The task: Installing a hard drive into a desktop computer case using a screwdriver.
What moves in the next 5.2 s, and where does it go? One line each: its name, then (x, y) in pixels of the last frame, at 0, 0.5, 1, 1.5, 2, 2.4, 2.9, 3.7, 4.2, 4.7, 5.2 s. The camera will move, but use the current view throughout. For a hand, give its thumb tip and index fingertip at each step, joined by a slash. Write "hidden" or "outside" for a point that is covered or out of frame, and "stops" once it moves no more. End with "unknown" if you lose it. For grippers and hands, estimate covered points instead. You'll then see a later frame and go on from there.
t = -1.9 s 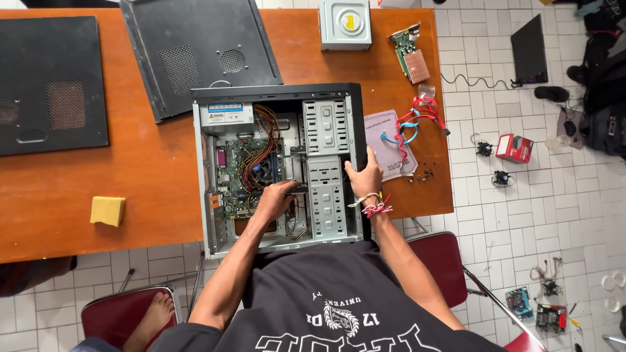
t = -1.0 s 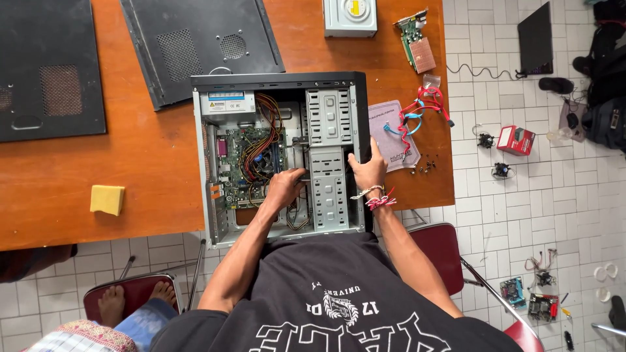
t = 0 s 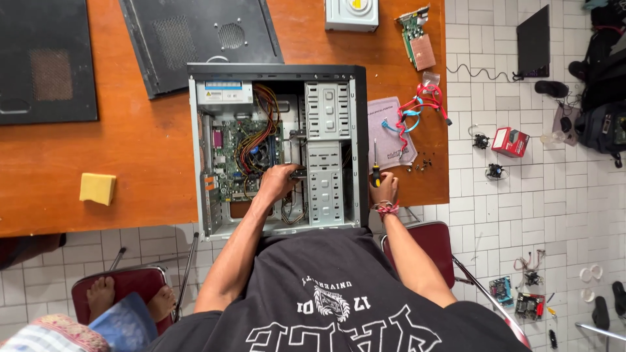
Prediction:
black and silver hard drive: (298, 174) (298, 174) (296, 172) (295, 175) (294, 174) (295, 173) (284, 173) (257, 146) (266, 136) (269, 131) (273, 120)
black and yellow screwdriver: (376, 171) (374, 157) (376, 155) (376, 176) (375, 173) (374, 175) (372, 181) stops
left hand: (298, 180)/(302, 169) (296, 180)/(302, 170) (292, 178)/(299, 168) (292, 180)/(298, 170) (292, 180)/(298, 168) (289, 180)/(296, 172) (277, 180)/(280, 171) (244, 161)/(244, 142) (250, 152)/(251, 131) (252, 145)/(255, 126) (259, 134)/(261, 121)
right hand: (368, 180)/(382, 174) (366, 159)/(364, 150) (364, 157)/(360, 153) (367, 185)/(383, 181) (369, 184)/(381, 179) (371, 186)/(380, 179) (368, 189)/(378, 182) (372, 189)/(378, 182) stops

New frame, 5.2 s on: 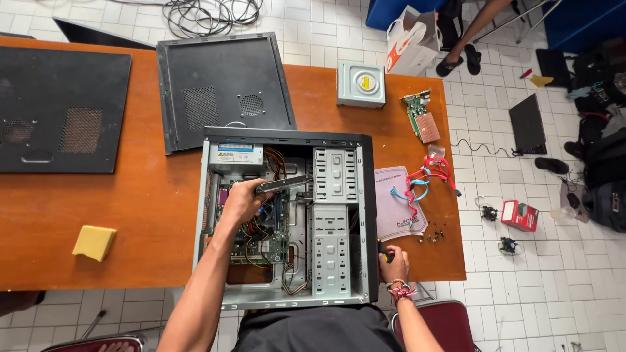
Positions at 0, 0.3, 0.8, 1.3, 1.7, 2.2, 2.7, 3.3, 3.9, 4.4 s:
black and silver hard drive: (283, 184) (282, 185) (290, 187) (297, 185) (300, 189) (301, 189) (300, 189) (302, 183) stops
left hand: (268, 196)/(271, 184) (270, 198)/(272, 188) (283, 193)/(287, 186) (285, 197)/(291, 196) (291, 195)/(295, 193) (295, 198)/(302, 191) (295, 196)/(303, 187) (297, 189)/(305, 179) (303, 188)/(312, 176) (303, 189)/(314, 178)
right hand: (381, 255)/(387, 249) (386, 227)/(389, 225) (349, 219)/(375, 204) (358, 225)/(377, 208) (359, 222)/(376, 206) (358, 223)/(375, 205) (358, 225)/(376, 206) (357, 224)/(376, 208) (379, 255)/(387, 239) (379, 248)/(383, 242)

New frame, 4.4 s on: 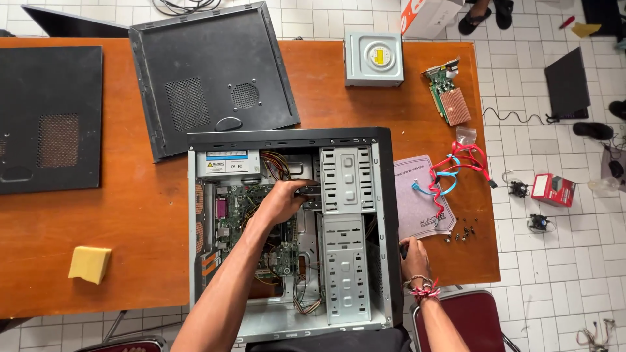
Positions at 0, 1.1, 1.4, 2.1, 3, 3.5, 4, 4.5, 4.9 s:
black and yellow screwdriver: (403, 251) (400, 237) hidden hidden (398, 221) stops
left hand: (307, 199)/(320, 186) (313, 197)/(317, 188) (318, 194)/(317, 188) (309, 197)/(313, 186) (312, 199)/(312, 197) (310, 197)/(320, 185) (314, 194)/(314, 185) (311, 180)/(315, 182) (316, 190)/(322, 184)
right hand: (399, 252)/(402, 244) (397, 239)/(399, 227) (397, 235)/(404, 224) (386, 217)/(397, 209) stops

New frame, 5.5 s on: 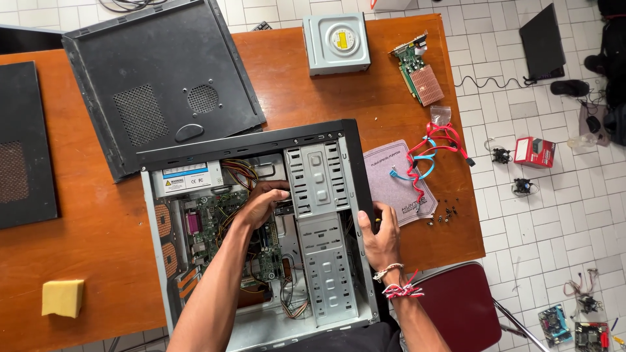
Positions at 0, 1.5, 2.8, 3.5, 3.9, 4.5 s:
black and yellow screwdriver: (378, 219) (381, 245) stops
right hand: (362, 213)/(373, 206) (432, 227)/(435, 226) (335, 184)/(337, 182) stops

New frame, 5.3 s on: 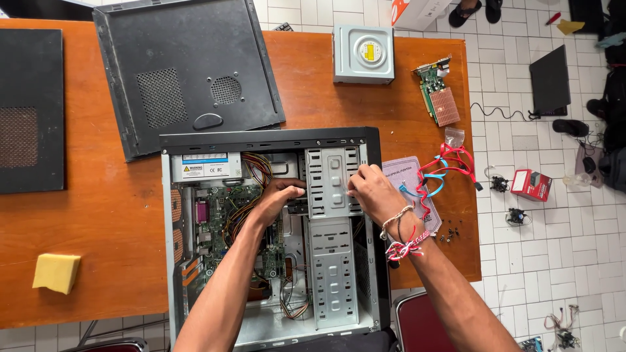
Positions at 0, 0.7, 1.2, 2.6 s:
black and yellow screwdriver: (393, 261) (393, 261) (393, 261) (412, 230)
right hand: (351, 193)/(355, 192) (349, 192)/(352, 194) (399, 196)/(401, 193) (420, 246)/(425, 227)

